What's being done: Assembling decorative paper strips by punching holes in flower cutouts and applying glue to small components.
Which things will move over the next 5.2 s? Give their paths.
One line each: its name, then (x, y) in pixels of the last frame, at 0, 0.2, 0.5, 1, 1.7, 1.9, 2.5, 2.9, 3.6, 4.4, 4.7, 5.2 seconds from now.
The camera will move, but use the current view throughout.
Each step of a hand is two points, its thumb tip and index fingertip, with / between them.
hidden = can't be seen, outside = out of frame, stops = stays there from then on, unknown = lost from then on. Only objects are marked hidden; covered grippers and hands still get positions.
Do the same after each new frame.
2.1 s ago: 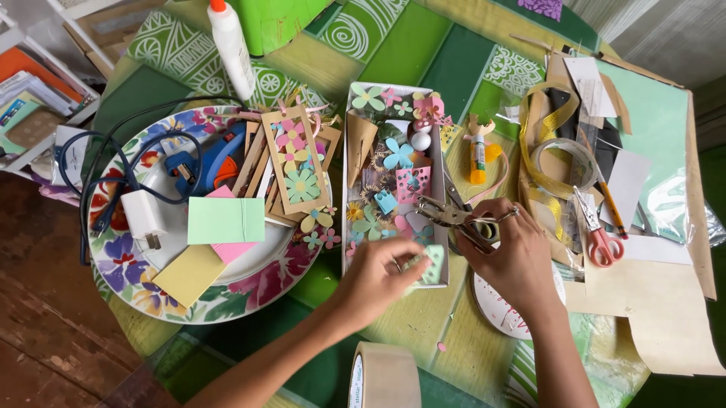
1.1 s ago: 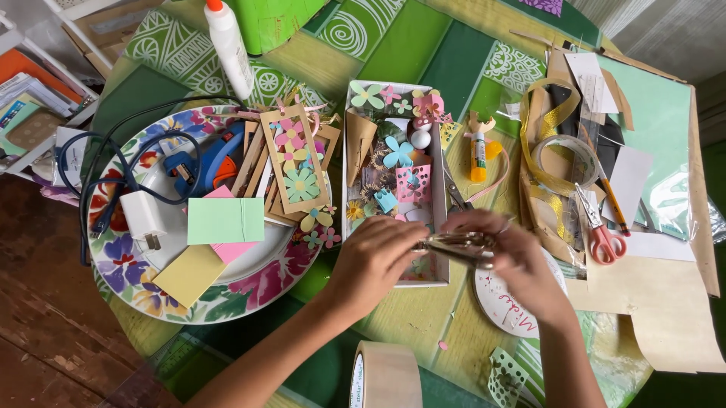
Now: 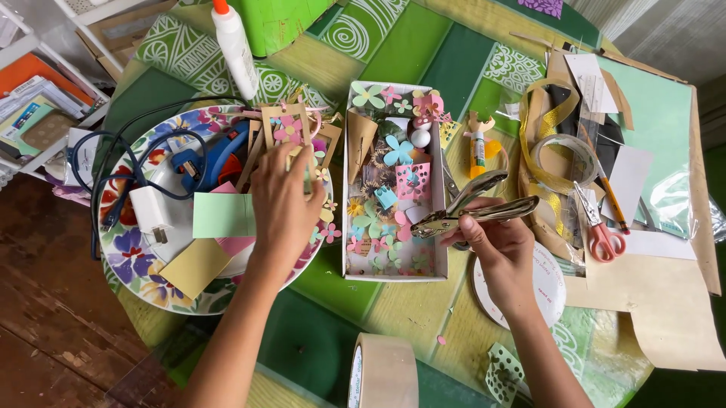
metal hole punch: (467, 212) (469, 212) (468, 210) (468, 211) (461, 213) (463, 211) (457, 221) (379, 197) (364, 217) (377, 207) (376, 215) (400, 236)
green sticky note: (225, 215) (213, 213) (198, 232) (212, 242) stops
pink sticky note: (233, 244) (225, 241) (206, 200) (247, 226) stops
kraft bookmark with paper flowers: (289, 142) (290, 144) (266, 142) (259, 146) (258, 157) stops
left hand: (315, 180)/(308, 152) (297, 174)/(285, 149) (286, 182)/(276, 150) (290, 159)/(286, 146) (404, 244)/(416, 221) (415, 246)/(425, 223) (422, 251)/(425, 221) (385, 209)/(386, 198) (388, 210)/(394, 188) (416, 249)/(411, 216) (417, 246)/(410, 227) (415, 244)/(420, 230)
right hand: (465, 217)/(462, 208) (464, 216)/(460, 207) (464, 215)/(461, 206) (463, 215)/(461, 205) (471, 213)/(464, 204) (474, 214)/(466, 206) (448, 233)/(448, 208) (417, 252)/(417, 216) (396, 261)/(394, 255) (417, 249)/(415, 242) (422, 241)/(417, 248) (430, 232)/(426, 250)

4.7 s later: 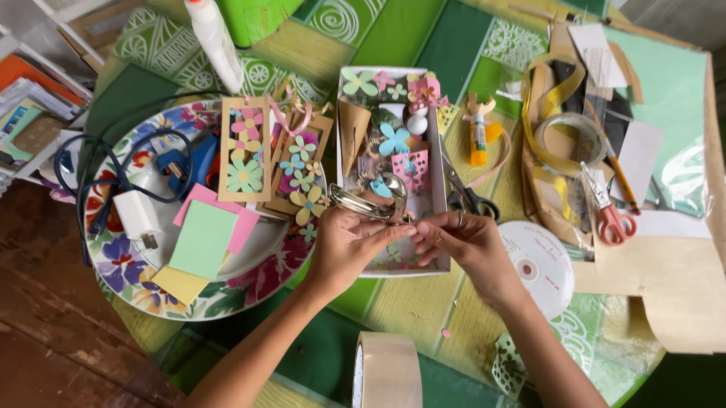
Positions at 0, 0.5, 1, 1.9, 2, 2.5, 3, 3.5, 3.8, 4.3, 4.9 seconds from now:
metal hole punch: (370, 204) (404, 216) (435, 257) (403, 207) (436, 232) (456, 270) (421, 197) (459, 257) (630, 279) (532, 293) (567, 280)
left hand: (414, 234)/(406, 215) (411, 232)/(416, 218) (394, 244)/(414, 245) (405, 254)/(401, 223) (399, 242)/(405, 229) (404, 253)/(416, 264) (400, 242)/(396, 229) (407, 247)/(418, 236) (353, 193)/(356, 175) (341, 208)/(354, 193) (337, 214)/(352, 197)
right hand: (420, 228)/(415, 236) (428, 218)/(424, 237) (411, 238)/(413, 243) (434, 238)/(429, 250) (431, 245)/(424, 248) (433, 244)/(418, 250) (440, 249)/(422, 248) (433, 252)/(430, 250) (659, 238)/(626, 240) (531, 250)/(542, 267) (418, 208)/(382, 210)

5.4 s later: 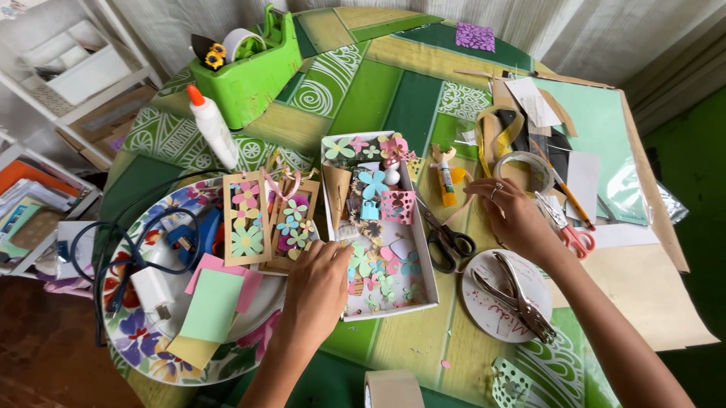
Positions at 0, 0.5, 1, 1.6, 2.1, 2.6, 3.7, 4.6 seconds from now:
orange glue stick: (446, 184) (449, 180) (466, 220) (551, 193) (614, 189) (592, 194) (534, 210) (466, 250)
pink ribbon piece: (464, 207) (452, 217) (442, 224) (474, 200) (451, 177) stops
left hand: (339, 269)/(350, 247) (345, 281)/(353, 288) (374, 282)/(378, 265) (376, 281)/(377, 267) (376, 277)/(376, 264) (353, 278)/(363, 270) (365, 290)/(371, 293) (393, 278)/(395, 274)
right hand: (485, 199)/(465, 190) (457, 195)/(454, 177) (489, 226)/(473, 214) (555, 191)/(565, 176) (660, 192)/(643, 197) (632, 190)/(595, 188) (567, 200)/(547, 203) (475, 246)/(472, 233)

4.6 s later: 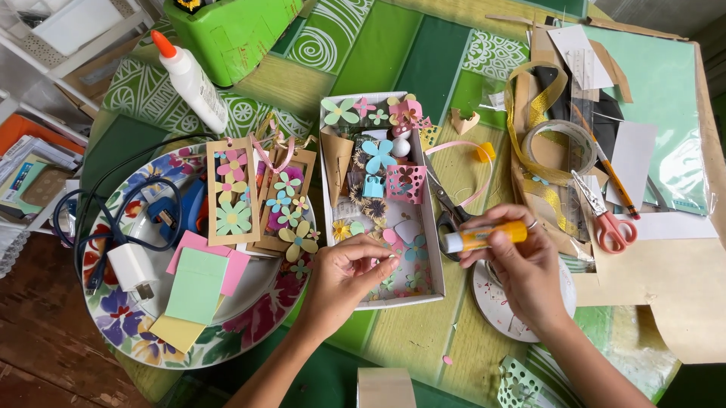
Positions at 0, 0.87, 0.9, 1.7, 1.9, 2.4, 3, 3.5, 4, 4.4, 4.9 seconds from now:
orange glue stick: (485, 237) (464, 248) (465, 249) (444, 276) (454, 266) (464, 255) (443, 271) (438, 275) (439, 277) (440, 281) (491, 218)
tiny green paper dot: (392, 256) (410, 259) (410, 259) (430, 262) (435, 263) (448, 266) (427, 288) hidden hidden hidden (384, 264)
left hand: (396, 263)/(400, 258) (397, 279)/(417, 264) (397, 280)/(418, 263) (407, 278)/(417, 262) (409, 274)/(420, 266) (408, 276)/(410, 272) (412, 284)/(419, 272) (411, 288)/(416, 283) (415, 301)/(422, 287) (415, 304)/(422, 298) (380, 269)/(381, 271)
right hand: (497, 231)/(493, 215) (465, 258)/(465, 240) (465, 259)/(467, 241) (439, 293)/(449, 276) (452, 281)/(459, 261) (475, 251)/(460, 237) (452, 265)/(436, 254) (442, 269)/(432, 258) (442, 271)/(429, 259) (442, 278)/(430, 264) (498, 237)/(504, 221)

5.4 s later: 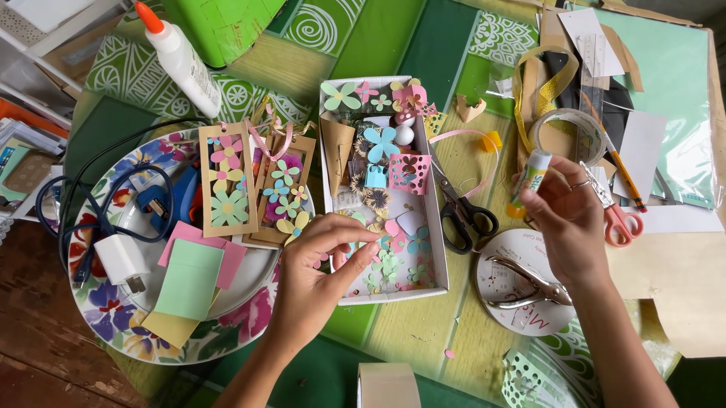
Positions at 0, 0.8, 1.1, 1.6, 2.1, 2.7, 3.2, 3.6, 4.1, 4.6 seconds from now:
orange glue stick: (529, 184) (518, 196) stops
small pink paper flower: hidden hidden (383, 248) (421, 278) (437, 266) (433, 267) (434, 269) stops
left hand: (374, 247)/(384, 241) (367, 255)/(383, 226) (385, 259)/(384, 226) (428, 293)/(419, 251) (426, 279)/(431, 275) (428, 281)/(437, 268) (428, 280)/(432, 266) (416, 273)/(430, 266) (434, 284)/(432, 279) (432, 280)/(432, 283)
right hand: (526, 199)/(541, 166) (508, 213)/(532, 163) (542, 206)/(566, 188) (435, 281)/(430, 285) (440, 275)/(439, 273) (439, 279)/(433, 276) stops

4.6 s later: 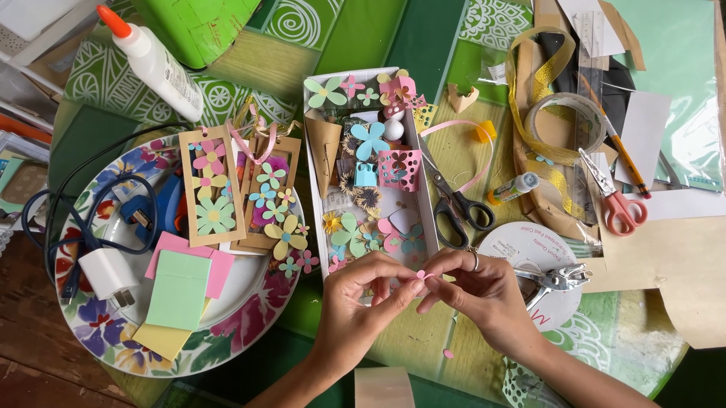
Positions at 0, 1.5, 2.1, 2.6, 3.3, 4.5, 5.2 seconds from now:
small pink paper flower: (421, 277) (420, 270) (423, 277) (422, 278) (425, 287) (432, 277) (417, 247)
left hand: (420, 284)/(420, 286) (410, 279)/(420, 277) (418, 289)/(426, 286) (416, 286)/(424, 286) (417, 295)/(428, 290) (418, 287)/(428, 278) (304, 211)/(313, 202)
right hand: (430, 282)/(422, 284) (427, 289)/(428, 282) (431, 283)/(424, 280) (434, 279)/(425, 281) (430, 290)/(441, 289) (433, 286)/(431, 282) (424, 249)/(427, 232)

